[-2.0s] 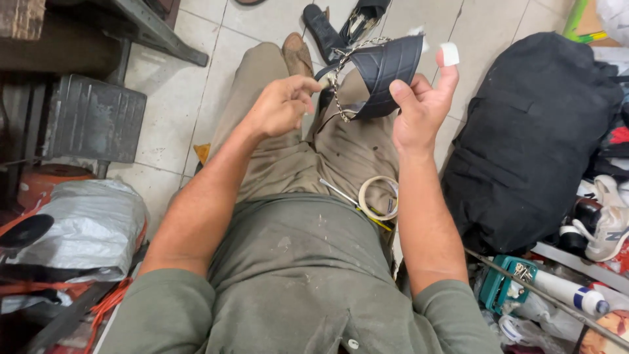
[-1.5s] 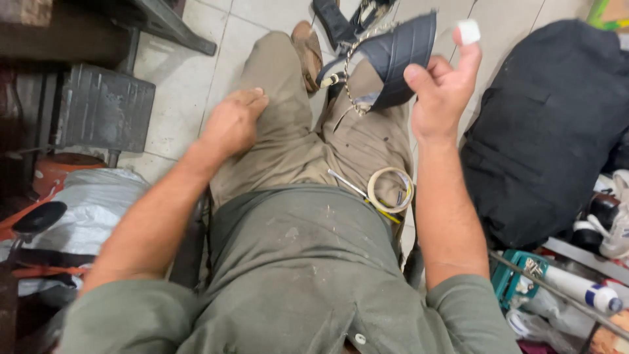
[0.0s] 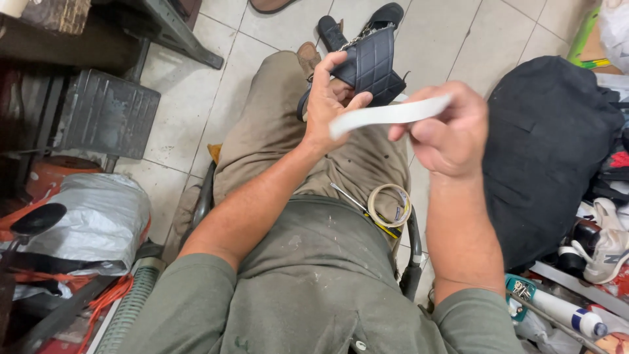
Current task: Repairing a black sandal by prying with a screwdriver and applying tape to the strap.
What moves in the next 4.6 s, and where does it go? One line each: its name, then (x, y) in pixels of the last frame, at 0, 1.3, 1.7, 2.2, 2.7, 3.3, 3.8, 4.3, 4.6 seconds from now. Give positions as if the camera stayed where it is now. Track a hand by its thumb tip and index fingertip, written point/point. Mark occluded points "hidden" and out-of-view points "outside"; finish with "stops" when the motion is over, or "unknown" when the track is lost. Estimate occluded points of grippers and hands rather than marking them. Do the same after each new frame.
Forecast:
black quilted sandal strap with chain: (370, 65) (372, 68) (368, 69) (381, 75) (399, 78) (391, 88) (388, 93) (385, 92) (373, 92)
strip of white tape: (389, 114) (387, 82) (371, 86) (373, 101) (384, 93) (387, 100) (377, 104) (382, 105) (374, 104)
left hand: (369, 97)/(344, 57) (369, 103)/(356, 102) (363, 101)/(352, 101) (373, 111)/(360, 111) (359, 92)/(352, 86) (367, 94)/(356, 86) (358, 104)/(352, 84) (375, 108)/(355, 84) (368, 108)/(349, 78)
right hand: (416, 127)/(426, 111) (414, 62)/(419, 74) (415, 59)/(481, 19) (383, 95)/(421, 40) (406, 87)/(447, 51) (400, 96)/(434, 61) (390, 100)/(431, 65) (387, 108)/(415, 70) (382, 104)/(413, 70)

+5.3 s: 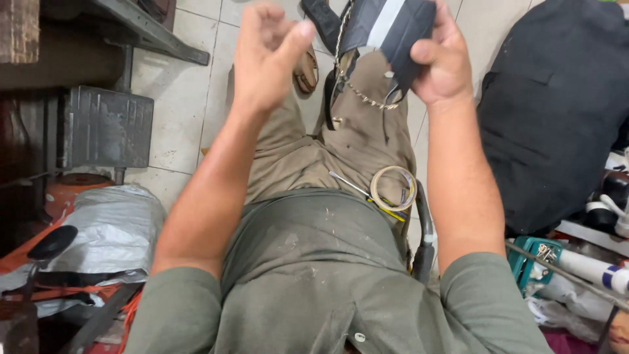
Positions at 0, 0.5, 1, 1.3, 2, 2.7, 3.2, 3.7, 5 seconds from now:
black quilted sandal strap with chain: (385, 31) (360, 18) (458, 14) (433, 34) (409, 41) (404, 7) (421, 14) (421, 14) hidden
strip of white tape: (385, 22) hidden hidden hidden hidden outside (426, 3) (426, 3) hidden
black sandal with beige ankle strap: outside outside outside outside outside outside outside outside (310, 118)
roll of masking tape: (393, 189) (393, 189) (393, 189) (393, 189) (393, 189) hidden hidden hidden (421, 184)
left hand: (309, 28)/(284, 15) (350, 52)/(347, 27) (361, 60)/(357, 30) (328, 82)/(319, 63) (328, 87)/(324, 77) (336, 93)/(335, 82) (339, 94)/(336, 85) (348, 58)/(338, 59) (326, 84)/(327, 86)
right hand: (414, 51)/(419, 5) (353, 111)/(390, 53) (434, 37)/(462, 8) (432, 37)/(441, 39) (401, 51)/(429, 57) (373, 32)/(376, 29) (382, 30)/(383, 23) outside (406, 194)/(416, 186)

